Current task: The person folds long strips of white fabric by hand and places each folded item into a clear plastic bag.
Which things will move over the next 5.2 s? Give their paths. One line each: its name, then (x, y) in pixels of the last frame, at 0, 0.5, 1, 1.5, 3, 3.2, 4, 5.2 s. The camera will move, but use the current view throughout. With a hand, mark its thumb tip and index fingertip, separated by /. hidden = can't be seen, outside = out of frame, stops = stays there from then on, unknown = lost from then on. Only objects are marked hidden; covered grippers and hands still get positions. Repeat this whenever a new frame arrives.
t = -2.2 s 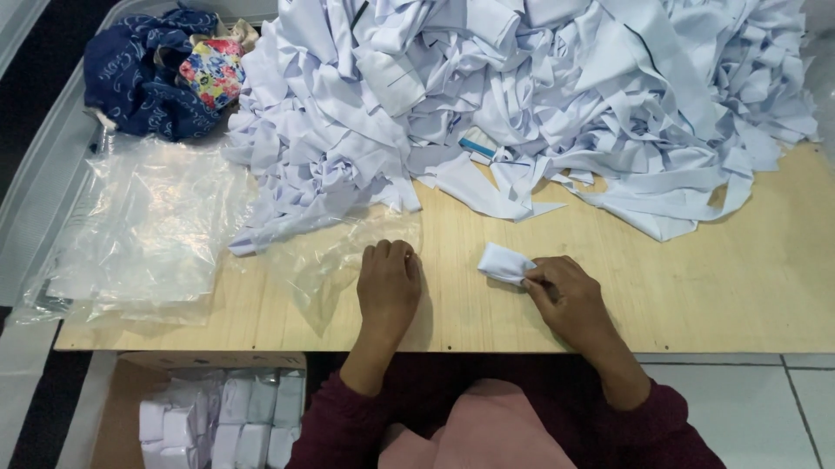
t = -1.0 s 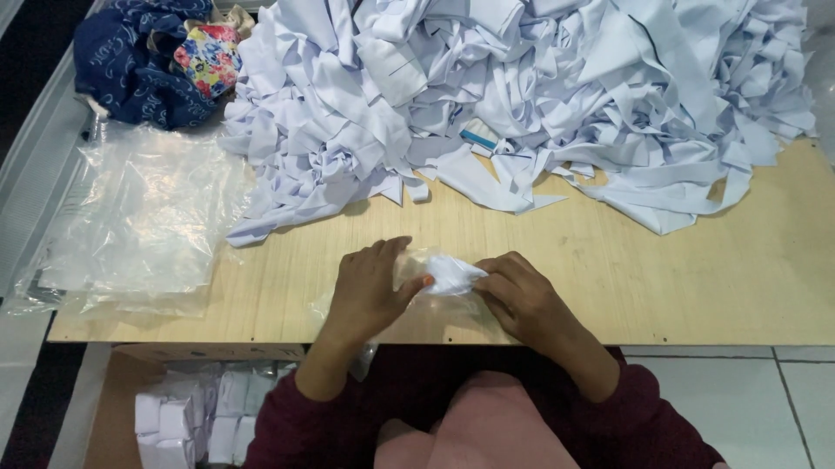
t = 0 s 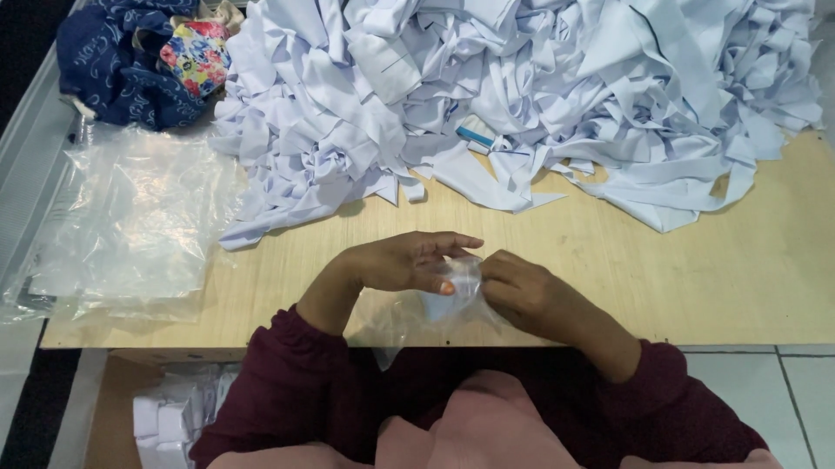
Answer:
small folded white fabric bundle: (447, 294) (440, 297) (438, 285) (449, 291) (442, 258) (444, 259) (444, 264) (440, 271)
clear plastic bag: (428, 307) (440, 298) (439, 285) (445, 287) (466, 242) (470, 241) (459, 241) (451, 250)
left hand: (458, 290)/(479, 249) (455, 281)/(472, 237) (459, 268)/(452, 271) (435, 284)/(421, 268) (431, 247)/(421, 218) (431, 248)/(421, 221) (441, 254)/(433, 222) (437, 253)/(432, 229)
right hand: (478, 292)/(484, 299) (474, 293)/(474, 297) (476, 276)/(467, 280) (485, 277)/(479, 284) (512, 229)/(490, 213) (526, 223)/(502, 213) (473, 267)/(477, 245) (466, 267)/(469, 256)

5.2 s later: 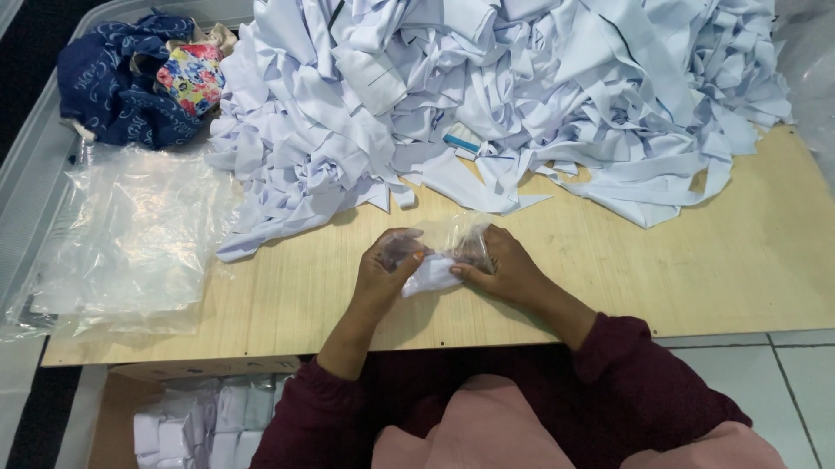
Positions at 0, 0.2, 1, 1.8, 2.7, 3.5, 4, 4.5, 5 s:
small folded white fabric bundle: (431, 274) (427, 276) (426, 282) (440, 270) (431, 279) (319, 237) stops
clear plastic bag: (441, 253) (439, 254) (435, 257) (469, 248) (451, 253) (328, 206) stops
long white fabric strip with dark line: hidden hidden hidden hidden hidden hidden outside outside (522, 201)
left hand: (428, 256)/(423, 234) (410, 240)/(422, 237) (398, 266)/(402, 259) (446, 282)/(445, 264) (440, 287)/(436, 274) (379, 168)/(364, 136) outside outside (476, 228)/(472, 200)
right hand: (457, 269)/(460, 259) (453, 271)/(457, 261) (443, 276)/(456, 269) (541, 197)/(533, 184) (455, 283)/(443, 260) (463, 76)/(455, 51) outside outside (577, 174)/(573, 176)

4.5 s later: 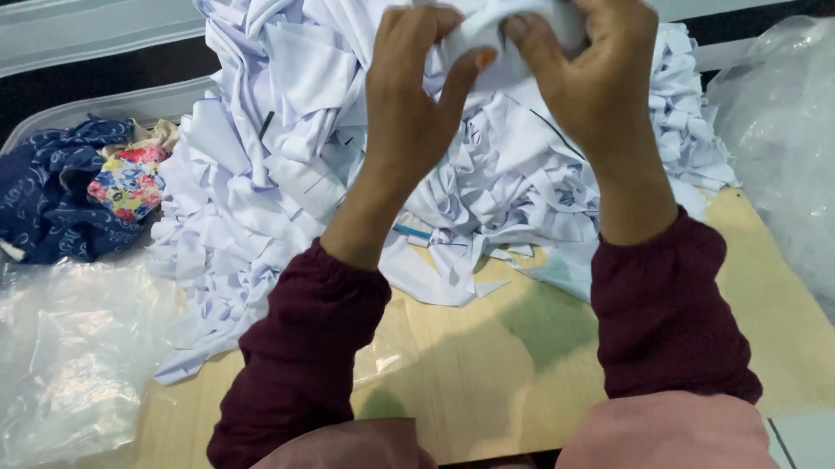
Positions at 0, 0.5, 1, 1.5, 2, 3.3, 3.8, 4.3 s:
long white fabric strip with dark line: (502, 33) (482, 290) (471, 271) (491, 316) (472, 310) (465, 300) (478, 305) (479, 322)
long white fabric strip with dark line: hidden hidden hidden (473, 286) (453, 286) (643, 233) stops
left hand: (482, 51)/(457, 42) (438, 324)/(433, 292) (384, 260)/(384, 293) (394, 290)/(378, 279) (374, 267)/(366, 262) (358, 284)/(371, 246) (391, 305)/(370, 303) (388, 323)/(369, 312)
right hand: (501, 46)/(522, 19) (532, 260)/(530, 255) (536, 265)/(531, 234) (536, 266)/(539, 254) (493, 281)/(500, 266) (529, 308)/(520, 288) (565, 306)/(559, 289) (567, 320)/(563, 300)

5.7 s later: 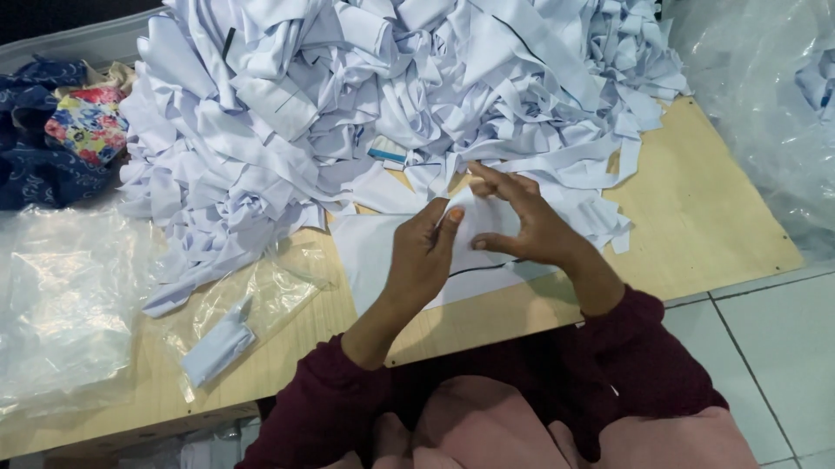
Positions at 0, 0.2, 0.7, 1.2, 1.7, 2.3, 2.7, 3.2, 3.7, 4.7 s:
long white fabric strip with dark line: (463, 278) (463, 278) (463, 278) (463, 278) (463, 278) (463, 278) (463, 278) (452, 289) (449, 289) (447, 259)
long white fabric strip with dark line: (480, 219) (449, 226) (461, 247) (472, 248) (469, 252) (455, 252) (458, 259) (456, 259) (451, 258) hidden
left hand: (449, 204)/(461, 227) (382, 195)/(395, 211) (361, 242)/(352, 262) (365, 253)/(355, 262) (346, 256)/(334, 254) (343, 240)/(341, 233) (346, 276)/(354, 271) (366, 296)/(364, 293) (371, 304)/(375, 298) (360, 275)/(361, 276)
right hand: (467, 246)/(466, 173) (500, 245)/(501, 235) (568, 227)/(578, 233) (603, 228)/(624, 234) (611, 184)/(616, 183) (485, 222)/(491, 219) (502, 233)/(499, 231) (503, 242)/(509, 241) (485, 257)/(480, 248) (483, 252)/(492, 236)

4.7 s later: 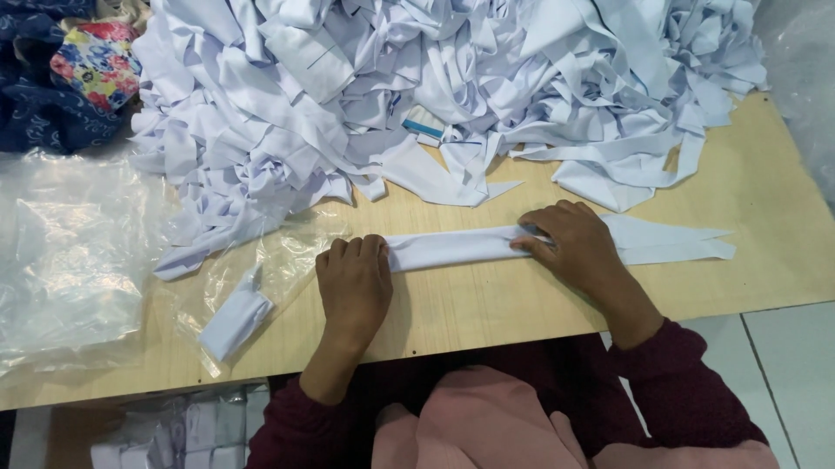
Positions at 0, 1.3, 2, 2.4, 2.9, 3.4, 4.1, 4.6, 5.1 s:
long white fabric strip with dark line: (480, 245) (509, 267) (436, 256) (447, 248) (444, 246) (449, 243) stops
left hand: (381, 252)/(381, 252) (379, 218)/(381, 225) (368, 187)/(370, 179) (388, 240)/(396, 230) (356, 248)/(360, 238) (361, 264)/(359, 250) (375, 258)/(378, 244) (376, 261)/(376, 249) (365, 259)/(375, 251)
right hand: (512, 239)/(523, 223) (690, 224)/(692, 234) (489, 224)/(480, 210) (563, 239)/(542, 240) (546, 263)/(526, 258) (526, 262)/(528, 242) (525, 213)/(518, 193) (530, 211)/(533, 208) (526, 235)/(524, 224)

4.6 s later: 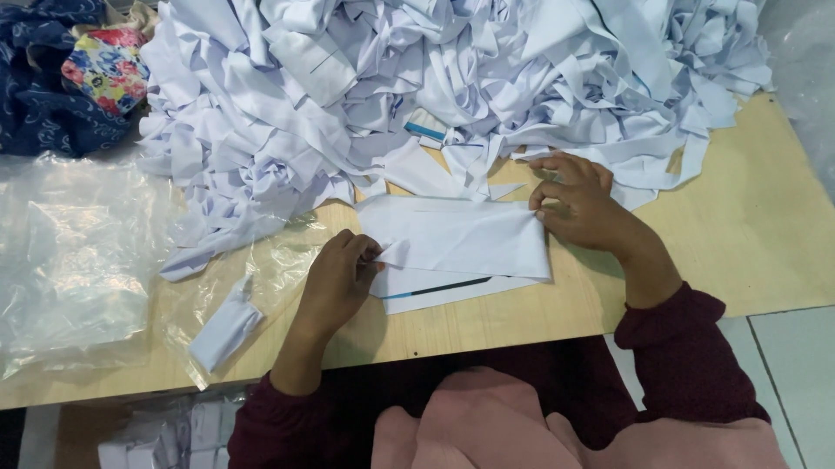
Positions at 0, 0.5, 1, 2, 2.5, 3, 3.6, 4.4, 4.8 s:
long white fabric strip with dark line: (457, 249) (456, 249) (463, 249) (462, 230) (459, 234) (460, 240) stops
left hand: (380, 266)/(379, 254) (368, 263)/(378, 256) (399, 288)/(413, 260) (388, 247)/(384, 244) (388, 272)/(391, 265) (379, 239)/(379, 221) (379, 237)/(380, 218) (381, 223)/(374, 225) (383, 225)/(385, 219)
right hand: (532, 216)/(535, 213) (529, 240)/(527, 229) (574, 270)/(544, 261) (544, 219)/(546, 206) (541, 249)/(539, 244) (535, 224)/(535, 208) (537, 224)/(534, 216) (531, 220)/(534, 221) (534, 218)/(530, 210)

